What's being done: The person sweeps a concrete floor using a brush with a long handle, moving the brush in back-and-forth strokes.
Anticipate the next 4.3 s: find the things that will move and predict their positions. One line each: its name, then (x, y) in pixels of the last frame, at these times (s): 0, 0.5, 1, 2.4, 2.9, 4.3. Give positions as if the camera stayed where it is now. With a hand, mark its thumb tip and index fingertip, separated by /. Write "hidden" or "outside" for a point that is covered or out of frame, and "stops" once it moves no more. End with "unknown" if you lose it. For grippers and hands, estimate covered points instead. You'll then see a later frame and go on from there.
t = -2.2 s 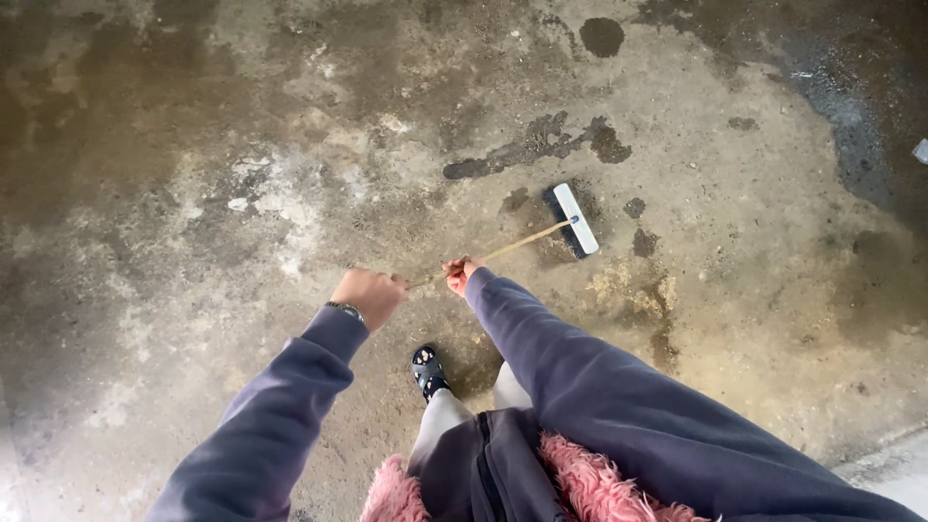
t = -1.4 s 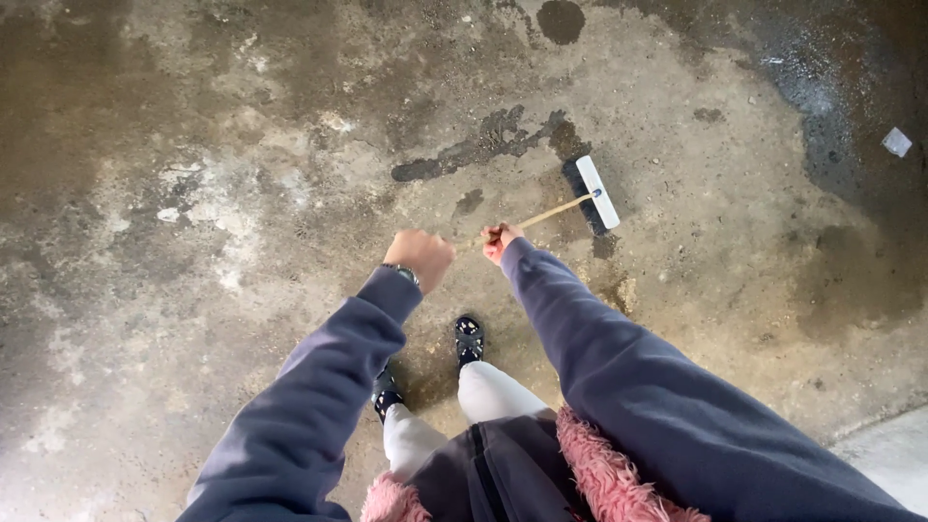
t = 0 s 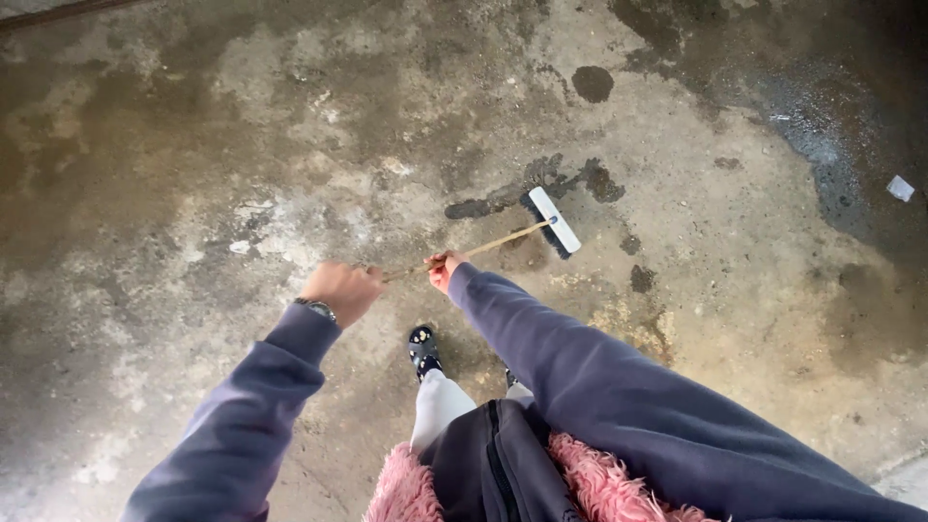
long-handled push broom with white head and black bristles: (552, 220) (508, 224) (543, 193) (607, 168) (642, 147) (638, 158)
left hand: (362, 289)/(366, 287) (305, 281)/(311, 280) (375, 263)/(380, 263) (454, 214)/(453, 216) (508, 187)/(505, 191) (490, 195)/(491, 193)
right hand: (440, 257)/(439, 256) (406, 258)/(402, 258) (456, 242)/(450, 242) (506, 222)/(499, 221) (549, 198)/(543, 198) (541, 205)/(534, 204)

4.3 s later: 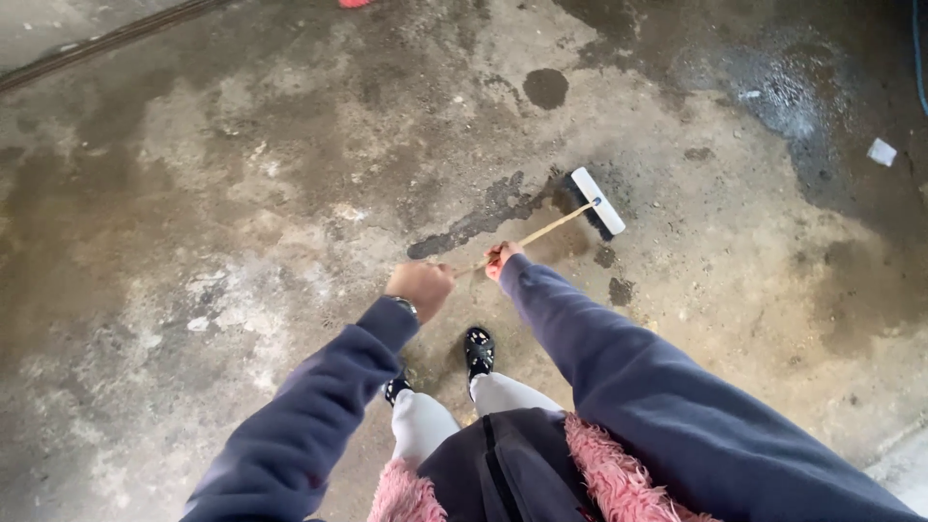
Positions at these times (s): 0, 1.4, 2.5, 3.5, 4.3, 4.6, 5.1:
long-handled push broom with white head and black bristles: (594, 203) (436, 208) (458, 203) (562, 130) (545, 170) (561, 158) (595, 120)
left hand: (432, 286)/(435, 280) (228, 305)/(232, 309) (250, 285)/(260, 282) (424, 207)/(427, 211) (381, 255)/(385, 248) (413, 248)/(416, 242) (475, 208)/(477, 202)
right hand: (504, 246)/(496, 248) (362, 252)/(346, 256) (383, 246)/(371, 249) (497, 190)/(486, 192) (465, 223)/(453, 225) (482, 222)/(472, 225) (530, 191)/(524, 188)

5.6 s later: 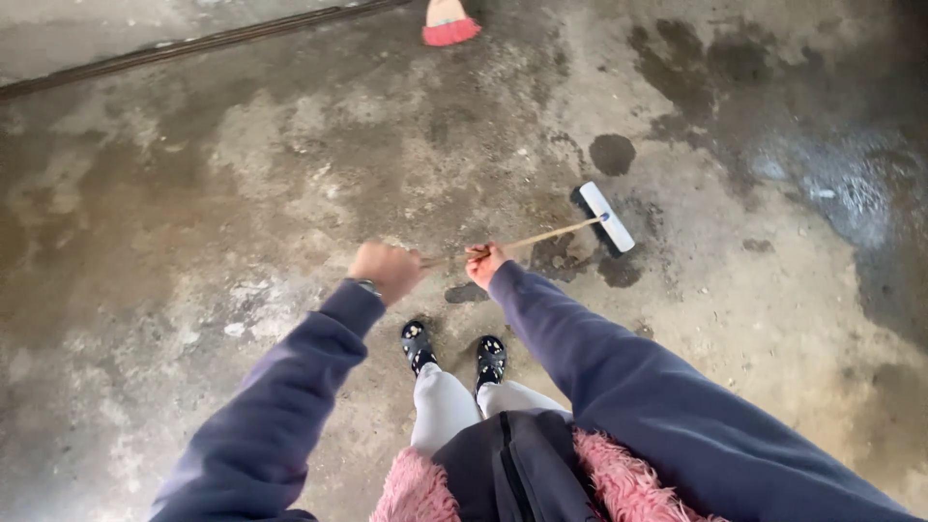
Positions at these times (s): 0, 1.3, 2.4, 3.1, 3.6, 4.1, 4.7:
long-handled push broom with white head and black bristles: (603, 219) (472, 204) (486, 199) (532, 169) (535, 172) (582, 152) (559, 171)
left hand: (419, 272)/(407, 267) (270, 259)/(254, 256) (273, 251)/(267, 256) (318, 232)/(320, 236) (343, 225)/(334, 228) (410, 196)/(411, 203) (359, 197)/(357, 202)
right hand: (490, 243)/(480, 246) (382, 237)/(362, 239) (392, 235)/(381, 235) (431, 219)/(419, 217) (432, 216)/(416, 215) (488, 192)/(475, 191) (449, 203)/(440, 201)

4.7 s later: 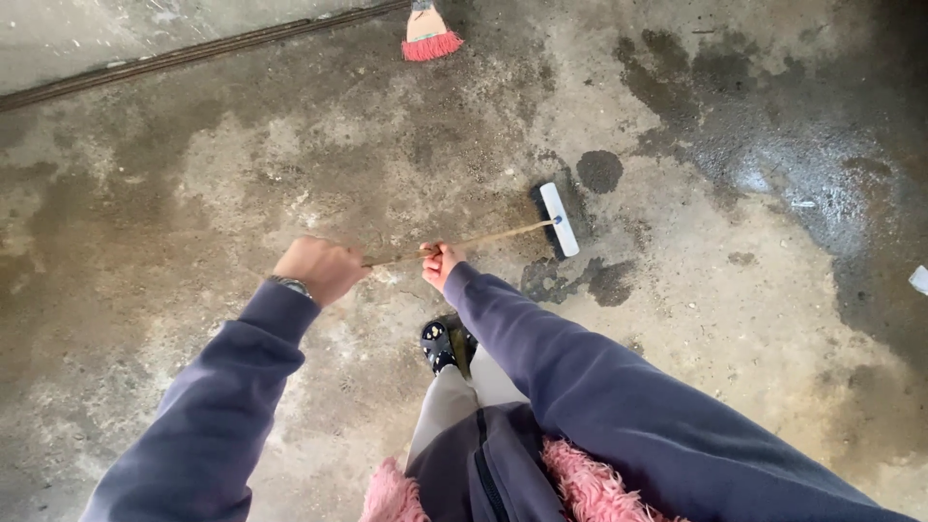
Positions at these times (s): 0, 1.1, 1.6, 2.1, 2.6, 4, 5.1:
long-handled push broom with white head and black bristles: (555, 220) (617, 198) (617, 201) (650, 184) (608, 189) (386, 180) (357, 172)
left hand: (348, 268)/(346, 272) (437, 242)/(430, 247) (446, 262)/(442, 267) (498, 238)/(499, 245) (420, 228)/(401, 231) (174, 216)/(149, 229) (105, 238)/(82, 245)
right hand: (439, 243)/(430, 244) (505, 221)/(488, 221) (512, 236)/(499, 237) (552, 220)/(538, 222) (482, 204)/(470, 209) (290, 196)/(277, 211) (232, 230)/(260, 226)

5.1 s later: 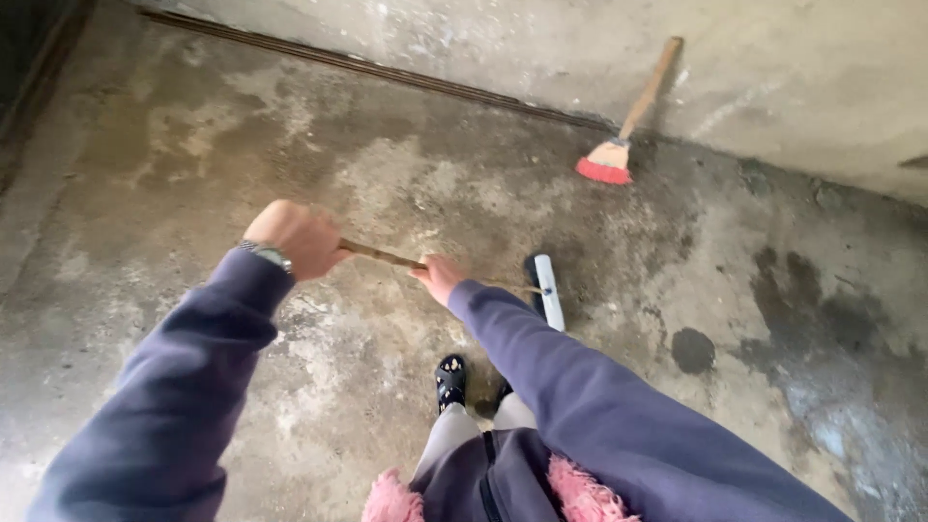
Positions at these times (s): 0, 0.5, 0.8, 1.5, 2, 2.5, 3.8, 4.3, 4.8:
long-handled push broom with white head and black bristles: (547, 291) (596, 298) (629, 308) (618, 311) (689, 321) (653, 321) (720, 325) (729, 336) (774, 344)
left hand: (348, 254)/(325, 246) (414, 263)/(398, 256) (443, 265)/(424, 255) (419, 274)/(395, 262) (480, 286)/(470, 283) (447, 281)/(427, 266) (520, 287)/(504, 270) (547, 291)/(541, 289) (592, 291)/(588, 290)
right hand: (409, 270)/(426, 274) (465, 278)/(478, 280) (488, 281)/(502, 286) (465, 295)/(481, 295) (532, 304)/(549, 309) (494, 294)/(507, 295) (552, 297)/(565, 299) (580, 308)/(593, 311) (623, 317)/(636, 323)

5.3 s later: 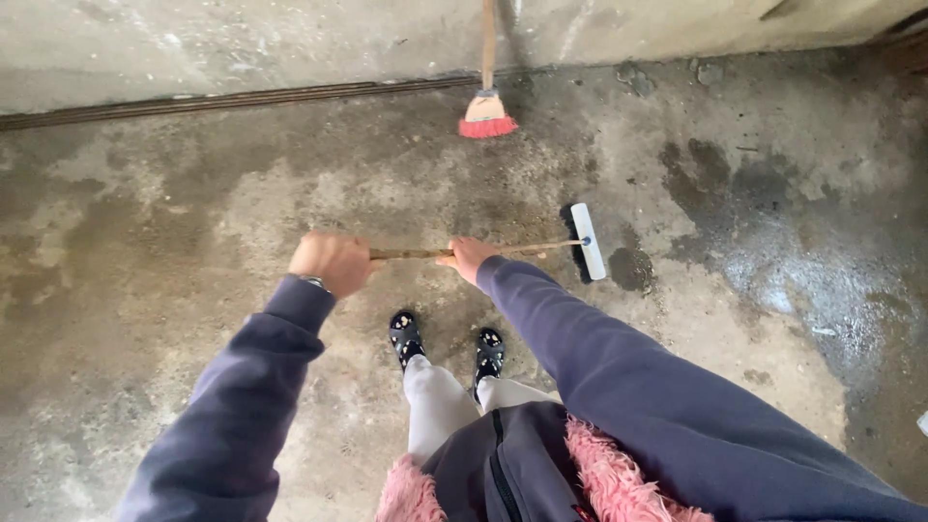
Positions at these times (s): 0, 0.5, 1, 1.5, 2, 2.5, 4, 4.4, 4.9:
long-handled push broom with white head and black bristles: (584, 242) (477, 223) (468, 206) (498, 200) (480, 201) (525, 196) (600, 182) (575, 189) (618, 184)
left hand: (372, 265)/(353, 254) (225, 274)/(194, 264) (232, 254)/(208, 247) (274, 223)/(252, 214) (236, 219)/(208, 208) (333, 221)/(312, 219) (392, 212)/(378, 209) (369, 206)/(344, 194) (440, 210)/(423, 209)
right hand: (438, 260)/(455, 258) (323, 263)/(346, 256) (320, 252)/(343, 246) (358, 227)/(380, 224) (329, 230)/(352, 226) (398, 223)/(416, 223) (455, 219)/(471, 219) (425, 218)/(442, 217) (484, 221)/(498, 220)

